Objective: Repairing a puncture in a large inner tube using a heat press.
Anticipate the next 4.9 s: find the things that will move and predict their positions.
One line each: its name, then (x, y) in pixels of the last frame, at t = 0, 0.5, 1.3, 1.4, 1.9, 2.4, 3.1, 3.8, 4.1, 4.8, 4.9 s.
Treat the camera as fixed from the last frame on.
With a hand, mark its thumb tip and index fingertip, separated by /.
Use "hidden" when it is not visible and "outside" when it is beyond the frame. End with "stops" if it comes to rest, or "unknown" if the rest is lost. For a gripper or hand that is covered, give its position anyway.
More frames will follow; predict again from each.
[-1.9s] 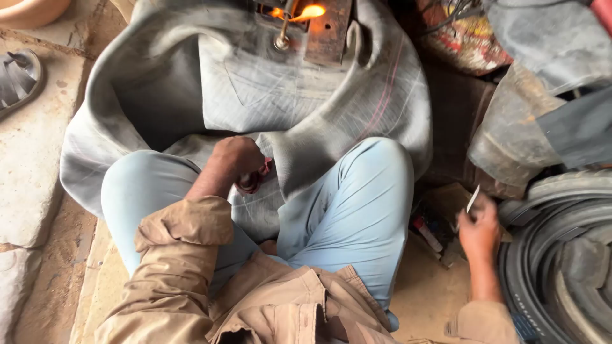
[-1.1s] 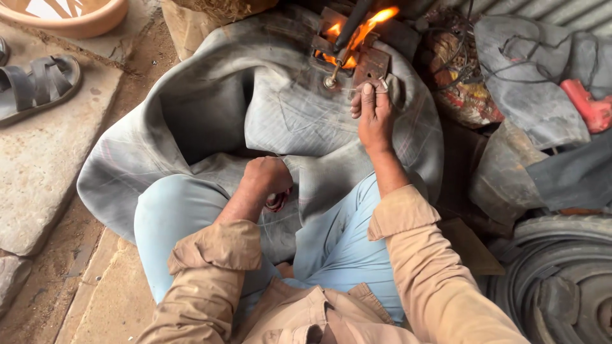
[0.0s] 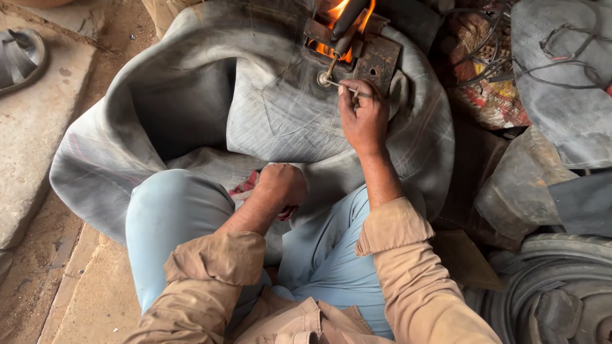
dark red rag: (252, 185) (252, 185) (275, 207) (276, 208) (276, 209) (277, 209) (278, 209) (279, 207) (290, 168) (292, 147) (292, 147)
left hand: (296, 186)/(291, 187) (294, 186)/(289, 189) (288, 187)/(282, 187) (288, 187)/(283, 188) (290, 187)/(284, 186) (288, 188)/(283, 187) (288, 187)/(284, 188) (290, 186)/(285, 187) (292, 115)/(287, 118) (305, 119)/(289, 76) (306, 118)/(290, 75)

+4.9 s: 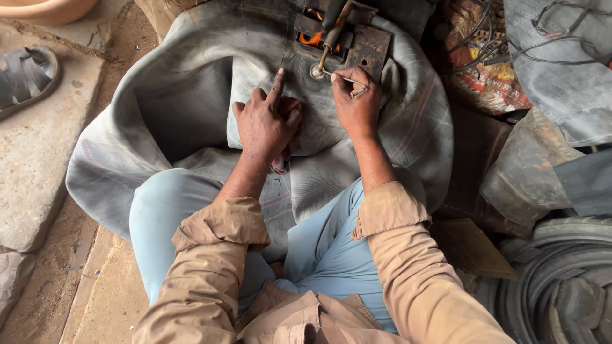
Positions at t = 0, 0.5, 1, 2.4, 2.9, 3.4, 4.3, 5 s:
thin bent metal rod: (348, 79) (346, 80) (346, 79) (345, 80) (343, 81) (329, 94) stops
right hand: (334, 76)/(335, 77) (331, 76)/(333, 78) (331, 75)/(332, 77) (330, 77)/(331, 79) (327, 77)/(328, 78) (320, 84)/(323, 82) stops

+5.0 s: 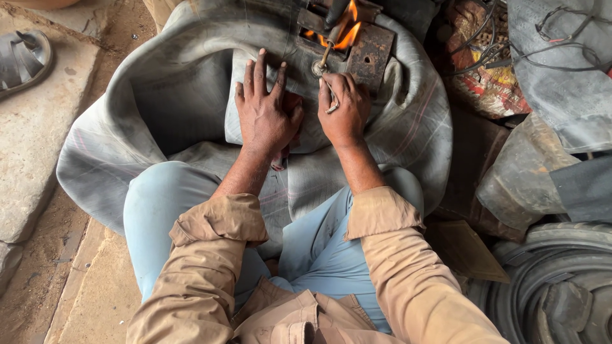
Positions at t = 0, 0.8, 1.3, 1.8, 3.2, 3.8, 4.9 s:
thin bent metal rod: (331, 93) (341, 84) (342, 82) (344, 82) (346, 81) (342, 82) (347, 77)
right hand: (322, 80)/(324, 79) (328, 77)/(332, 78) (330, 76)/(332, 78) (331, 76)/(333, 78) (332, 75)/(333, 77) (330, 76)/(332, 78) (334, 71)/(335, 74)

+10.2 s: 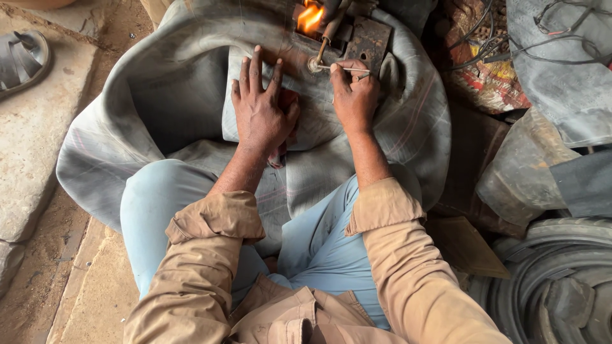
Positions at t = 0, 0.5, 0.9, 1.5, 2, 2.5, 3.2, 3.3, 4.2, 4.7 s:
thin bent metal rod: (346, 69) (344, 67) (343, 68) (339, 59) (325, 27) (336, 28) (337, 26) (336, 28) (333, 40) (369, 33)
right hand: (335, 63)/(335, 69) (332, 65)/(332, 69) (329, 65)/(330, 66) (329, 57)/(335, 57) (315, 40)/(323, 37) (320, 36)/(328, 36) (324, 37)/(334, 40) (322, 38)/(333, 40) (323, 45)/(331, 47) (352, 32)/(356, 39)

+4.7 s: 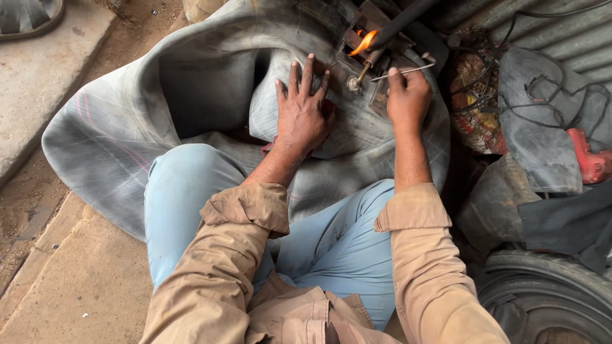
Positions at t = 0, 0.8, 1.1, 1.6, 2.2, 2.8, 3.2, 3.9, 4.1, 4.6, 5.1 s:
thin bent metal rod: (403, 72) (387, 70) (388, 71) (384, 77) (384, 81) (382, 82) (380, 84) stops
right hand: (389, 67)/(389, 74) (375, 68)/(371, 76) (374, 70)/(370, 77) (373, 75)/(370, 79) (372, 77)/(370, 80) (372, 79)/(369, 85) stops

